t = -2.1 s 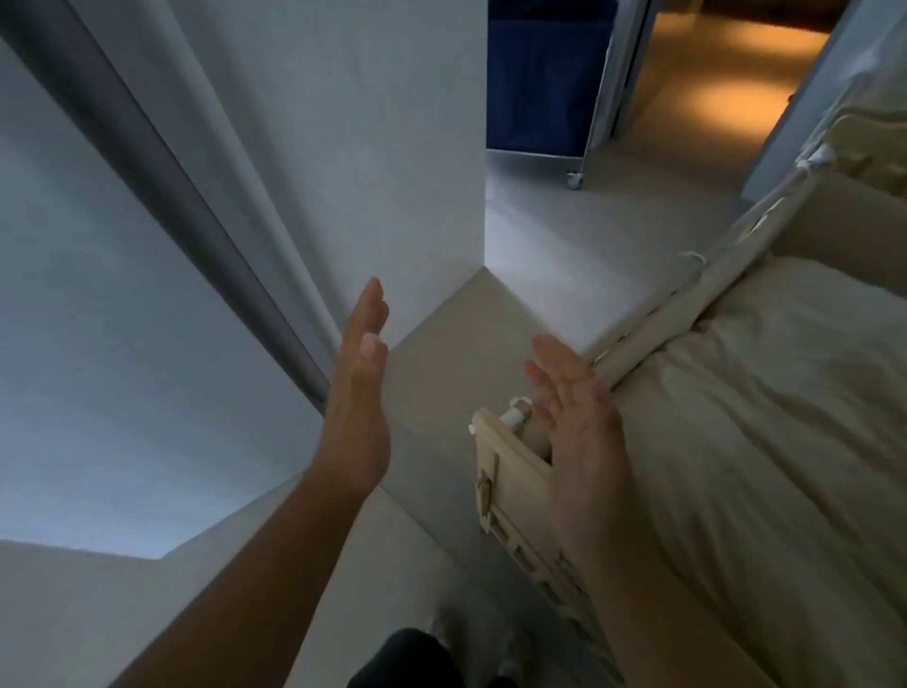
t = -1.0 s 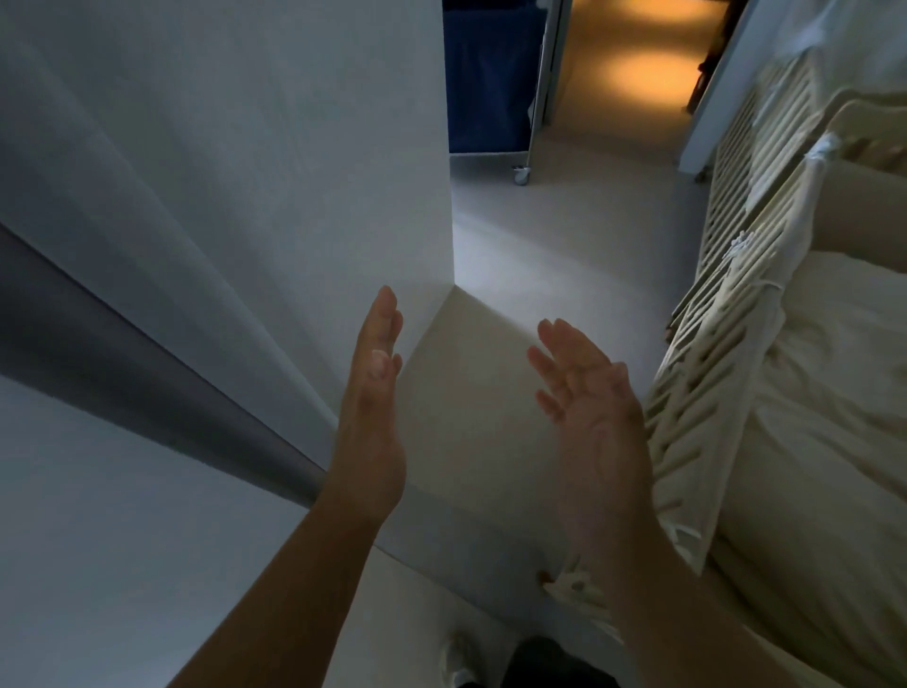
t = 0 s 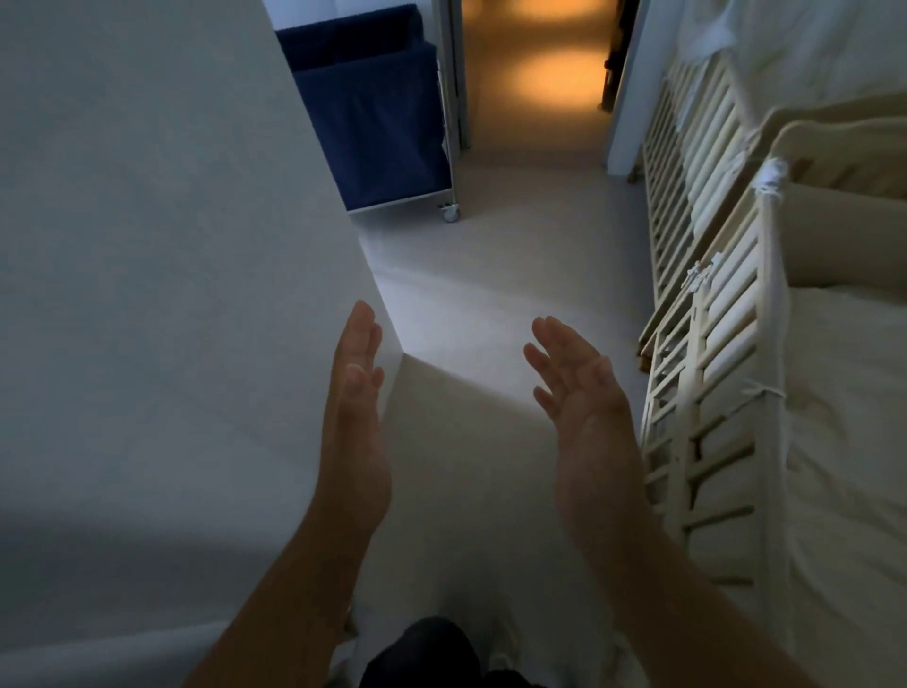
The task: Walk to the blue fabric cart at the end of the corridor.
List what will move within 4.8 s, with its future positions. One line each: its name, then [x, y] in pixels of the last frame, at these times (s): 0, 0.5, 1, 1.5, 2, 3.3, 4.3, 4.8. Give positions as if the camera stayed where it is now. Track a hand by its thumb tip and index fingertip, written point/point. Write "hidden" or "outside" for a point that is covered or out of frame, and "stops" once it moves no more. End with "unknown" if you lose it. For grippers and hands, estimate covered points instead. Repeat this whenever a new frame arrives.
left hand: [369, 365]/[373, 305] [413, 182]/[417, 174] [413, 94]/[428, 88] [435, 47]/[447, 61] outside/[499, 5] outside outside outside
right hand: [593, 363]/[534, 324] [585, 208]/[550, 201] [538, 88]/[523, 98] [548, 58]/[536, 68] outside/[581, 8] outside outside outside

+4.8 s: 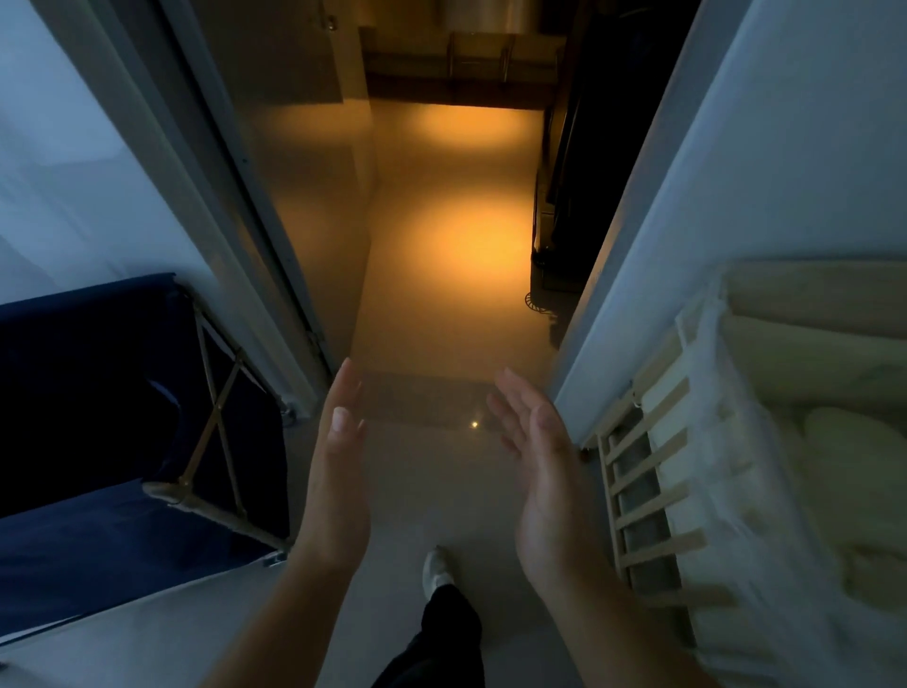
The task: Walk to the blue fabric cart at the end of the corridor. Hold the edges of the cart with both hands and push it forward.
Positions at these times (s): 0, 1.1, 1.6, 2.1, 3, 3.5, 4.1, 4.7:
blue fabric laundry cart: [135, 447] [135, 447] [135, 447] [135, 447] [43, 494] [6, 495] outside outside
left hand: [342, 402]/[356, 356] [127, 242]/[113, 243] [96, 208]/[55, 245] [112, 308]/[63, 347] [94, 473]/[50, 522] [44, 484]/outside [9, 502]/outside outside
right hand: [537, 412]/[495, 367] [196, 193]/[175, 211] [114, 164]/[87, 197] [112, 222]/[89, 236] [120, 314]/[109, 305] [109, 327]/[97, 319] [90, 333]/[76, 325] [68, 341]/[44, 328]

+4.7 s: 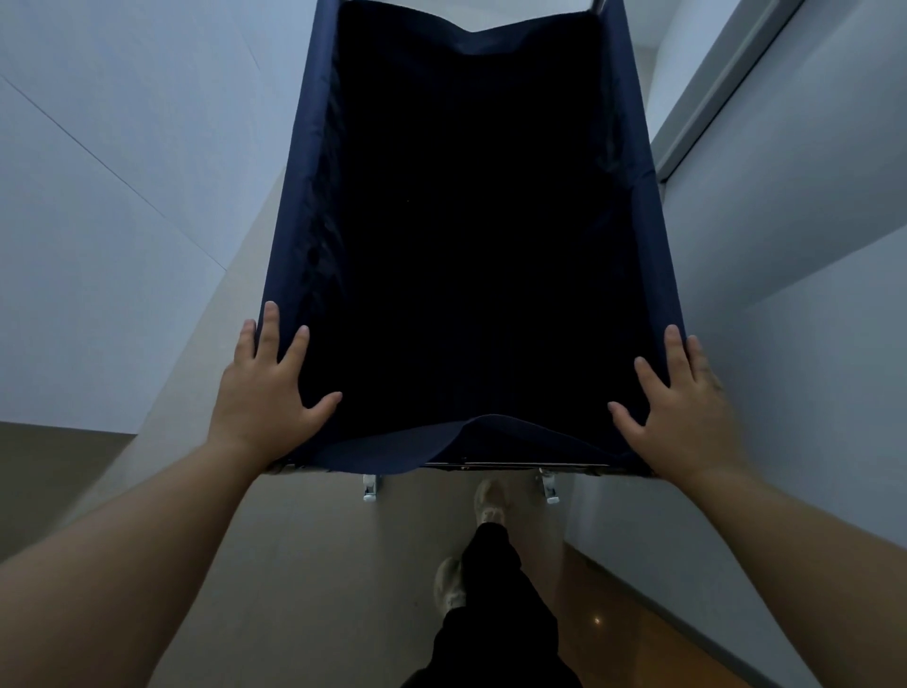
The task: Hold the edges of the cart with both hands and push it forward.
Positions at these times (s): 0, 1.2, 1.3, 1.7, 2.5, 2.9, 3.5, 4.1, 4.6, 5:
blue fabric laundry cart: [471, 244] [488, 155] [488, 151] [494, 116] [508, 57] [511, 38] [522, 4] outside outside outside
left hand: [337, 393]/[301, 329] [372, 246]/[346, 182] [372, 238]/[347, 174] [377, 181]/[357, 121] [399, 83]/[379, 28] [405, 57]/[386, 5] [424, 13]/outside outside outside outside
right hand: [617, 408]/[644, 363] [623, 254]/[647, 215] [620, 245]/[644, 207] [612, 192]/[636, 160] [600, 113]/[631, 87] [601, 84]/[630, 63] [611, 18]/[636, 20] outside outside outside

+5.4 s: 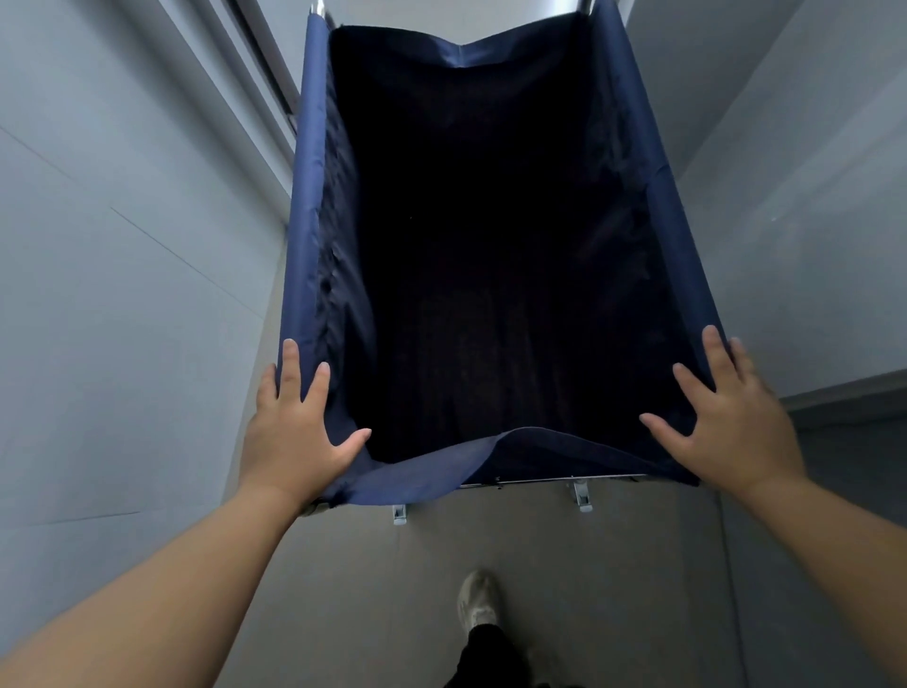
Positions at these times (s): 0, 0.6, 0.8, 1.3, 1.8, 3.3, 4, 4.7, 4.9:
blue fabric laundry cart: [482, 262] [471, 194] [469, 173] [460, 115] [448, 62] outside outside outside outside
left hand: [366, 435]/[325, 369] [359, 350]/[322, 292] [356, 326]/[322, 270] [348, 268]/[318, 214] [340, 207]/[313, 157] [336, 49]/[316, 9] [343, 11]/outside outside outside
right hand: [646, 415]/[679, 373] [621, 323]/[652, 297] [615, 297]/[645, 275] [601, 244]/[626, 217] [581, 189]/[604, 165] [538, 51]/[559, 25] [534, 15]/outside outside outside

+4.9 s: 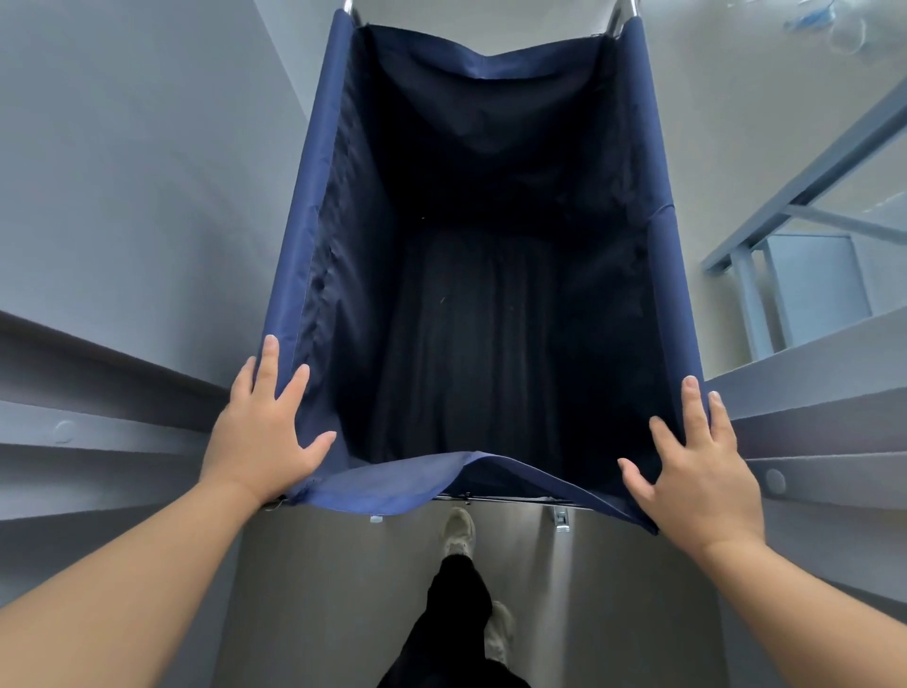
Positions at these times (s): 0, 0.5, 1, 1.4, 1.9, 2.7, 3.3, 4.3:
blue fabric laundry cart: [482, 272] [490, 212] [501, 170] [511, 133] [525, 87] [531, 40] outside outside
left hand: [331, 440]/[303, 374] [345, 363]/[321, 302] [355, 312]/[336, 254] [366, 271]/[349, 215] [388, 217]/[369, 164] [408, 160]/[385, 111] [422, 99]/[398, 59] [458, 25]/outside
right hand: [631, 473]/[660, 436] [626, 406]/[655, 373] [623, 350]/[652, 326] [627, 305]/[654, 285] [636, 248]/[657, 230] [634, 187]/[656, 172] [631, 139]/[652, 124] [645, 44]/[670, 41]

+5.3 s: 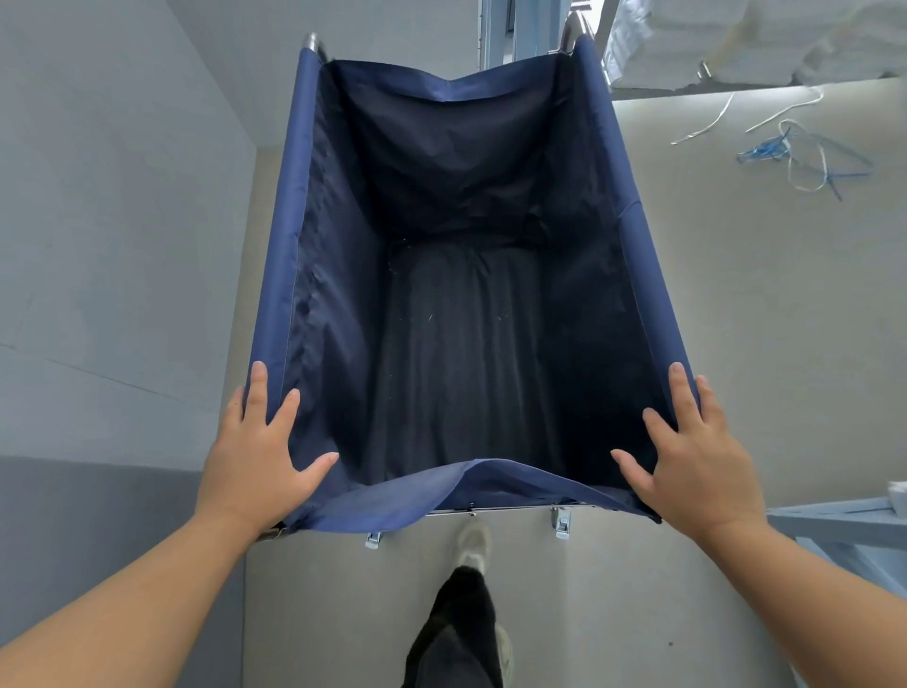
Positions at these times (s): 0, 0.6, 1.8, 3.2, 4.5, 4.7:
blue fabric laundry cart: [461, 295] [463, 222] [507, 125] [565, 57] outside outside
left hand: [333, 460]/[295, 397] [360, 379]/[321, 333] [446, 282]/[402, 245] [573, 184]/[519, 175] [697, 76]/[638, 124] [709, 72]/[651, 119]
right hand: [622, 459]/[652, 431] [627, 377]/[652, 352] [670, 214]/[688, 203] [737, 113]/[735, 87] outside/[757, 4] outside

